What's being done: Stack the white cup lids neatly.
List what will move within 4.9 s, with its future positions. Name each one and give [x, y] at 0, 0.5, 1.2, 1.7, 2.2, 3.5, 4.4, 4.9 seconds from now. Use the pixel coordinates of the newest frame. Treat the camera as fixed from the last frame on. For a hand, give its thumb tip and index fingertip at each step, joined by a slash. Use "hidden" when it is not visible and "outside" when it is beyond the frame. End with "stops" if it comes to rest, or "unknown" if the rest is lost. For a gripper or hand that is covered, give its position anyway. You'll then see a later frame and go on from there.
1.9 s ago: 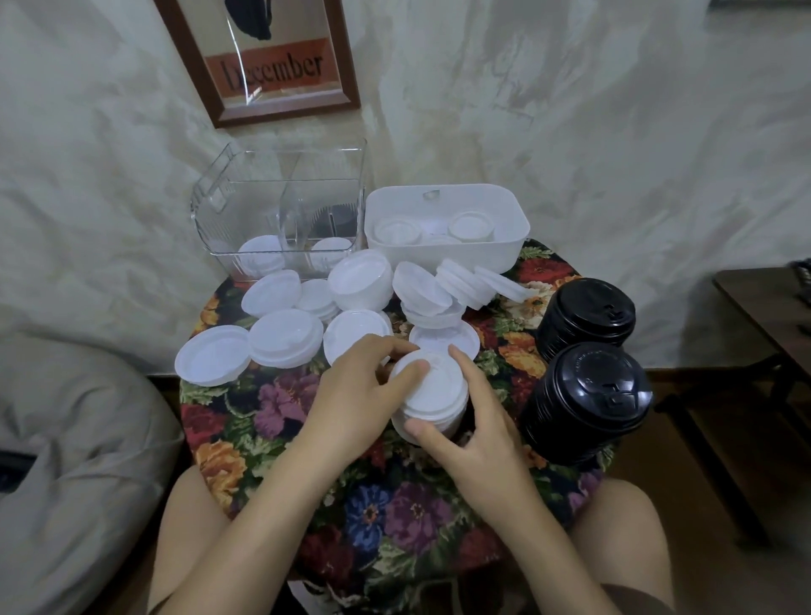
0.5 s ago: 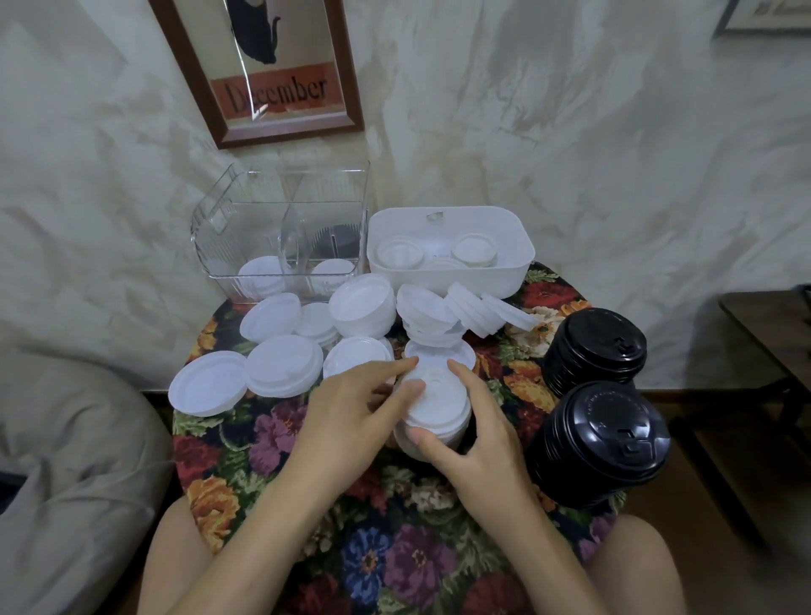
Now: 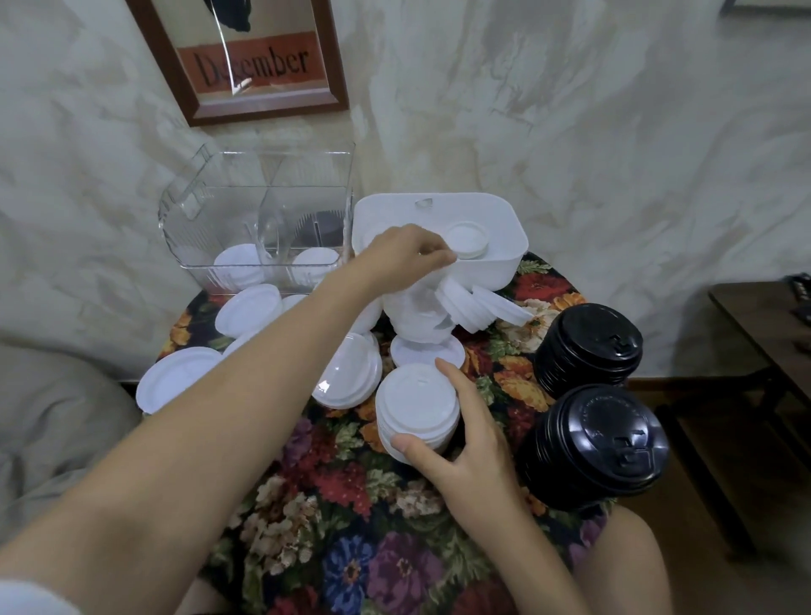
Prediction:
tall stack of white cup lids: [417, 410] [419, 407] [419, 409] [422, 426] [419, 420] stops
single white cup lid: hidden hidden [424, 246] [413, 383] [417, 391] [420, 393] [420, 401] [420, 400]
left hand: [449, 253]/[447, 261] [437, 267]/[431, 248] [414, 219]/[408, 219] [406, 412]/[422, 369] [410, 406]/[413, 349] [397, 412]/[400, 360] [380, 383]/[401, 358] [418, 253]/[415, 227]
right hand: [394, 439]/[434, 360] [391, 439]/[434, 364] [398, 442]/[434, 361] [397, 440]/[435, 359] [400, 440]/[441, 356] [409, 428]/[434, 360] [403, 437]/[436, 365] [399, 439]/[434, 365]

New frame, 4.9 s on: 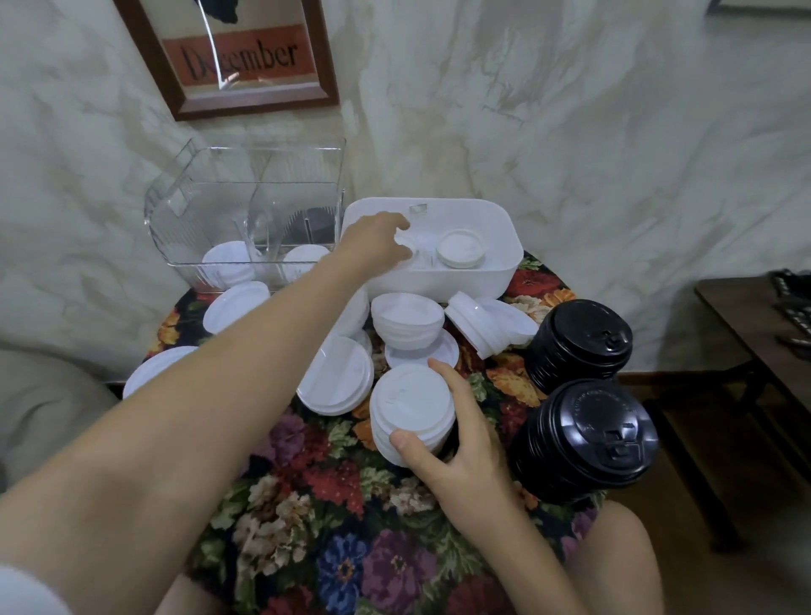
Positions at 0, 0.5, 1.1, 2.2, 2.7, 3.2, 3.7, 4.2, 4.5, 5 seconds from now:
few nested white cup lids: [408, 247] [410, 249] [413, 359] [412, 428] [411, 422] [410, 398] [433, 377] [434, 385] [422, 417] hidden
short stack of white cup lids: [460, 249] [460, 249] [460, 249] [460, 249] [460, 249] [460, 249] [468, 245] [431, 199] [324, 339] [306, 412]
left hand: [410, 250]/[406, 224] [386, 244]/[386, 242] [379, 327]/[371, 328] [385, 385]/[392, 361] [390, 390]/[399, 373] [445, 237]/[452, 223] [453, 261]/[461, 238] [421, 214]/[412, 210] [321, 347]/[318, 342] [275, 403]/[300, 397]
right hand: [393, 436]/[426, 362] [395, 437]/[428, 362] [394, 433]/[426, 362] [404, 427]/[429, 360] [397, 436]/[424, 361] [395, 438]/[426, 364] [394, 439]/[429, 362] [399, 437]/[429, 360] [400, 434]/[426, 361] [394, 436]/[442, 356]

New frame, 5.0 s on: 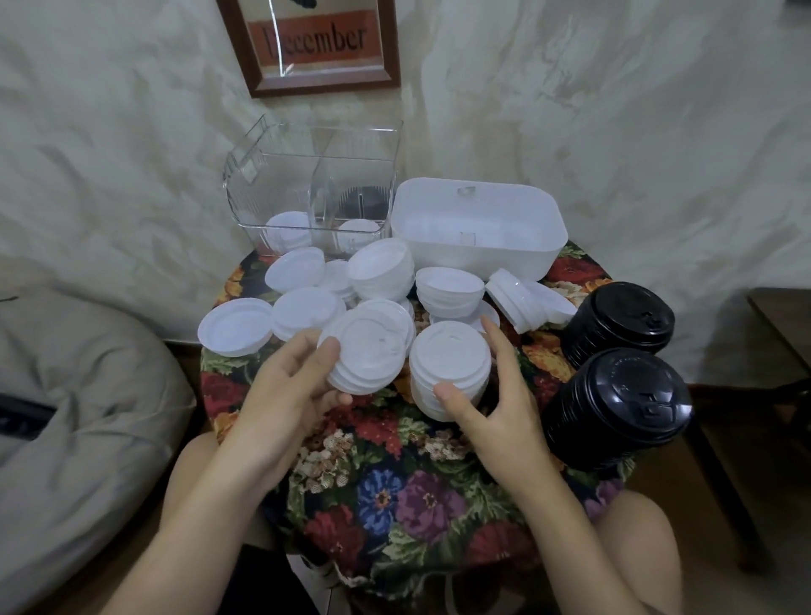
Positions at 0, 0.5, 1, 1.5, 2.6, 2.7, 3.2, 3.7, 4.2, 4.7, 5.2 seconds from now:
short stack of white cup lids: [362, 350] [349, 385] [383, 463] [388, 478] [362, 386] [361, 386] [370, 349] [431, 332] [439, 327] [450, 335] [451, 339]
left hand: [335, 341]/[353, 342] [321, 374]/[338, 347] [359, 434]/[379, 402] [376, 462]/[391, 408] [336, 374]/[353, 346] [333, 376]/[352, 347] [337, 354]/[356, 318] [400, 332]/[412, 303] [405, 324]/[419, 296] [423, 343]/[430, 309] [445, 387]/[436, 323]
right hand: [436, 384]/[486, 316] [437, 410]/[492, 340] [411, 506]/[428, 450] [410, 493]/[430, 413] [439, 377]/[460, 325] [434, 376]/[457, 326] [435, 380]/[458, 329] [434, 376]/[480, 303] [441, 371]/[471, 310] [439, 372]/[478, 307] [439, 372]/[478, 314]

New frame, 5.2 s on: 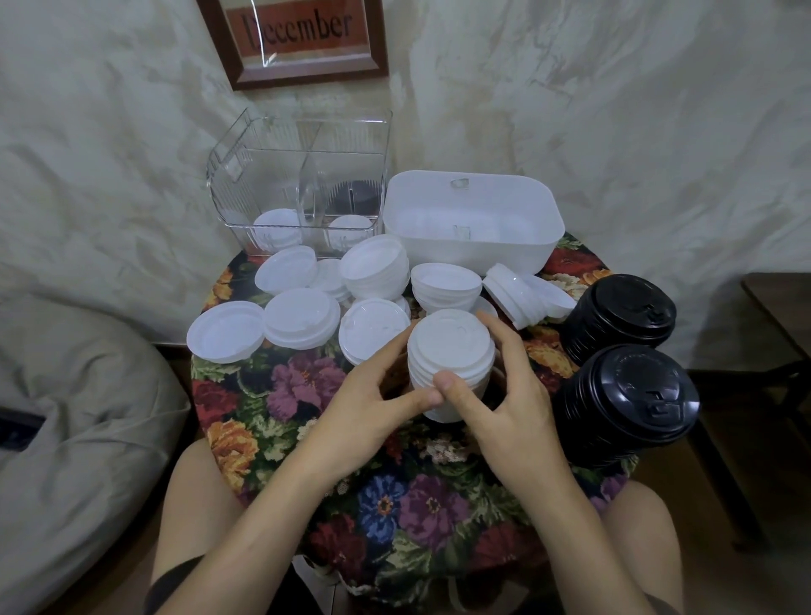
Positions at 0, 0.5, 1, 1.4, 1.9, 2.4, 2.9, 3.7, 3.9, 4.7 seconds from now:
left hand: [445, 389]/[434, 323] [446, 384]/[434, 323] [459, 399]/[434, 319] [455, 403]/[435, 325] [449, 403]/[436, 329] [447, 402]/[434, 327] [442, 405]/[430, 329] [419, 353]/[434, 314] stops
right hand: [439, 374]/[477, 313] [440, 377]/[464, 307] [434, 375]/[461, 309] [435, 387]/[456, 320] [435, 386]/[458, 317] [436, 390]/[461, 311] [431, 392]/[451, 321] [427, 393]/[460, 320] [434, 385]/[461, 324] [441, 380]/[460, 324]

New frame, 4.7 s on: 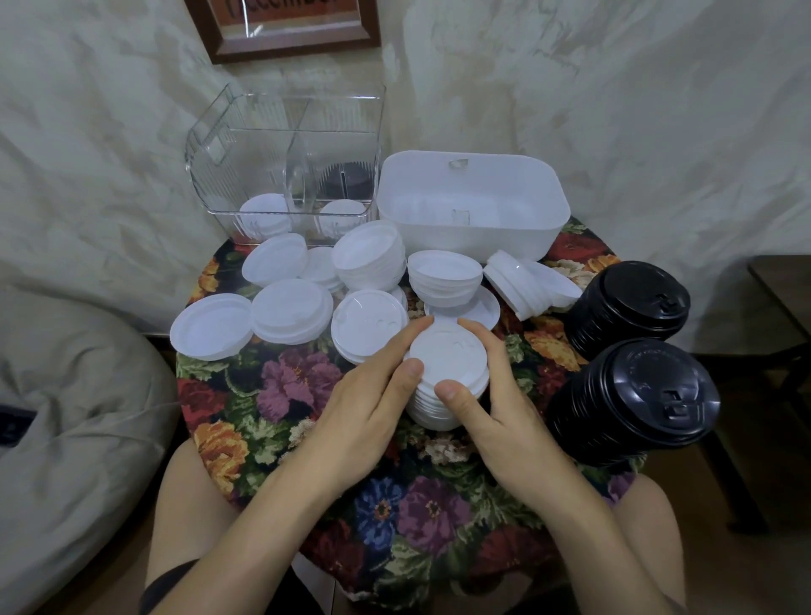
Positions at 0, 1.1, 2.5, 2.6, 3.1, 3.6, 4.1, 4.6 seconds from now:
tall stack of white cup lids: [446, 374] [445, 373] [474, 368] [473, 368] [483, 362] stops
left hand: [421, 354]/[432, 316] [434, 376]/[430, 307] [459, 414]/[440, 323] [457, 415]/[438, 324] [470, 407]/[442, 316] [353, 461]/[360, 426] [311, 401]/[326, 387] [306, 391]/[317, 376]
right hand: [441, 380]/[460, 317] [446, 400]/[484, 325] [478, 441]/[536, 364] [477, 435]/[527, 360] [483, 458]/[531, 387] [387, 502]/[394, 452] [350, 384]/[357, 323] [352, 399]/[360, 345]

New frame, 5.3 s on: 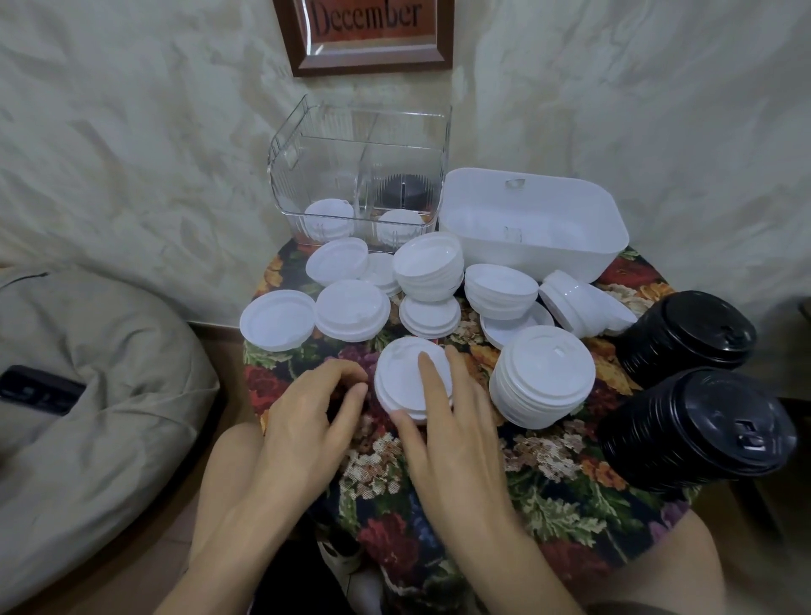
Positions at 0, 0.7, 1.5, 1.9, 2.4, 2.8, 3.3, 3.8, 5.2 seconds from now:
nested wide white cup lids: [414, 377] [445, 438] [464, 465] [471, 485] [466, 488] [457, 469] [451, 467] [452, 481] [444, 459]
nested small white cup lids: hidden [416, 392] [416, 392] [416, 392] [416, 392] [417, 393] [416, 379] [562, 358] [549, 357]
left hand: [359, 385]/[365, 382] [388, 429]/[404, 388] [406, 466]/[420, 416] [440, 498]/[451, 425] [436, 489]/[443, 436] [424, 422]/[404, 366] [424, 398]/[405, 352] [569, 392]/[558, 332] [407, 365]/[416, 342]
right hand: [399, 408]/[423, 355] [434, 491]/[455, 406] [473, 525]/[504, 443] [460, 538]/[478, 450] [459, 541]/[461, 449] [450, 519]/[462, 441] [453, 519]/[463, 437] [451, 512]/[467, 448] [447, 506]/[457, 432]

